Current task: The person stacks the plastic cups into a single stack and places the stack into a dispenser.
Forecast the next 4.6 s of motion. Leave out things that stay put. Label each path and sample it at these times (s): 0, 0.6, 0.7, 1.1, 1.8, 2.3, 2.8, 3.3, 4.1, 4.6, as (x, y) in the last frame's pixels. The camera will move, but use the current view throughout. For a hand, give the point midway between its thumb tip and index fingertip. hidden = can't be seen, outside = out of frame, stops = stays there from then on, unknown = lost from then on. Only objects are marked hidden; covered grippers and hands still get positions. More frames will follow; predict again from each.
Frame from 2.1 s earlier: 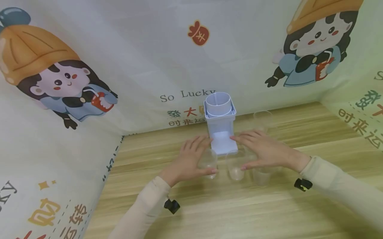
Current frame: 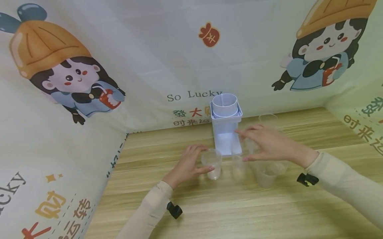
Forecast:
clear plastic cup: (241, 158) (239, 148) (238, 144) (232, 140) (218, 141) (214, 144) (213, 151) (212, 156) (212, 161) (212, 162)
right hand: (231, 143) (229, 136) (227, 134) (223, 131) (209, 132) (205, 135) (204, 140) (204, 146) (203, 150) (203, 152)

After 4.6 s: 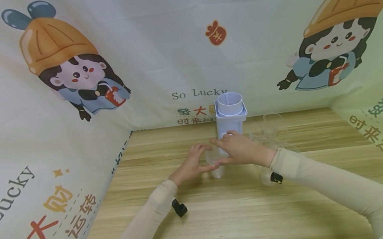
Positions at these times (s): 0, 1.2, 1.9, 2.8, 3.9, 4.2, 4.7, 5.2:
clear plastic cup: (270, 175) (270, 175) (270, 175) (270, 175) (273, 168) (272, 167) (265, 161) (258, 153)
right hand: (207, 150) (215, 138) (239, 140) (259, 157) (261, 162) (260, 160) (254, 155) (246, 144)

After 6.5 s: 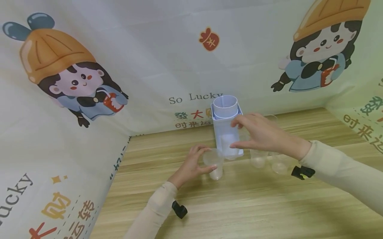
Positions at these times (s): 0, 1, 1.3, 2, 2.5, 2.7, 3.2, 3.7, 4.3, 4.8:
clear plastic cup: (233, 142) (216, 143) (215, 143) (214, 151) (214, 156) (214, 157) (214, 160) stops
right hand: (225, 136) (209, 137) (207, 137) (206, 142) (206, 146) (205, 147) (205, 151) stops

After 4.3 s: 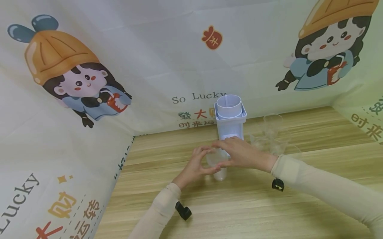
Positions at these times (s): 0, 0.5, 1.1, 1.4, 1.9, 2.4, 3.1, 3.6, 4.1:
clear plastic cup: (263, 156) (263, 156) (263, 156) (263, 156) (263, 156) (263, 153) (263, 156) (258, 157) (250, 159)
right hand: (208, 153) (210, 152) (227, 143) (239, 138) (249, 139) (250, 142) (249, 144) (244, 146) (237, 148)

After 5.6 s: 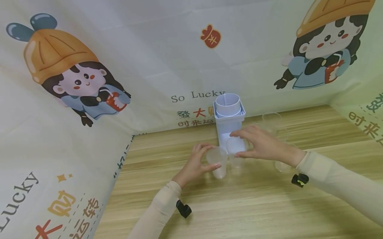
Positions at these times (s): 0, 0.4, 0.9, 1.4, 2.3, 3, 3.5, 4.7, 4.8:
clear plastic cup: (237, 152) (237, 148) (236, 143) (234, 139) (217, 139) (215, 147) (215, 152) (217, 159) (217, 159)
right hand: (226, 144) (226, 141) (225, 136) (224, 132) (208, 132) (204, 138) (204, 143) (207, 149) (207, 150)

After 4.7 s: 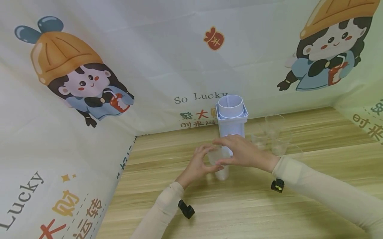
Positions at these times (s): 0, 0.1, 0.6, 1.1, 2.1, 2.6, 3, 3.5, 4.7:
right hand: (209, 150) (209, 151) (209, 152) (210, 152) (224, 145) (239, 137) (253, 133) (265, 134) (270, 145)

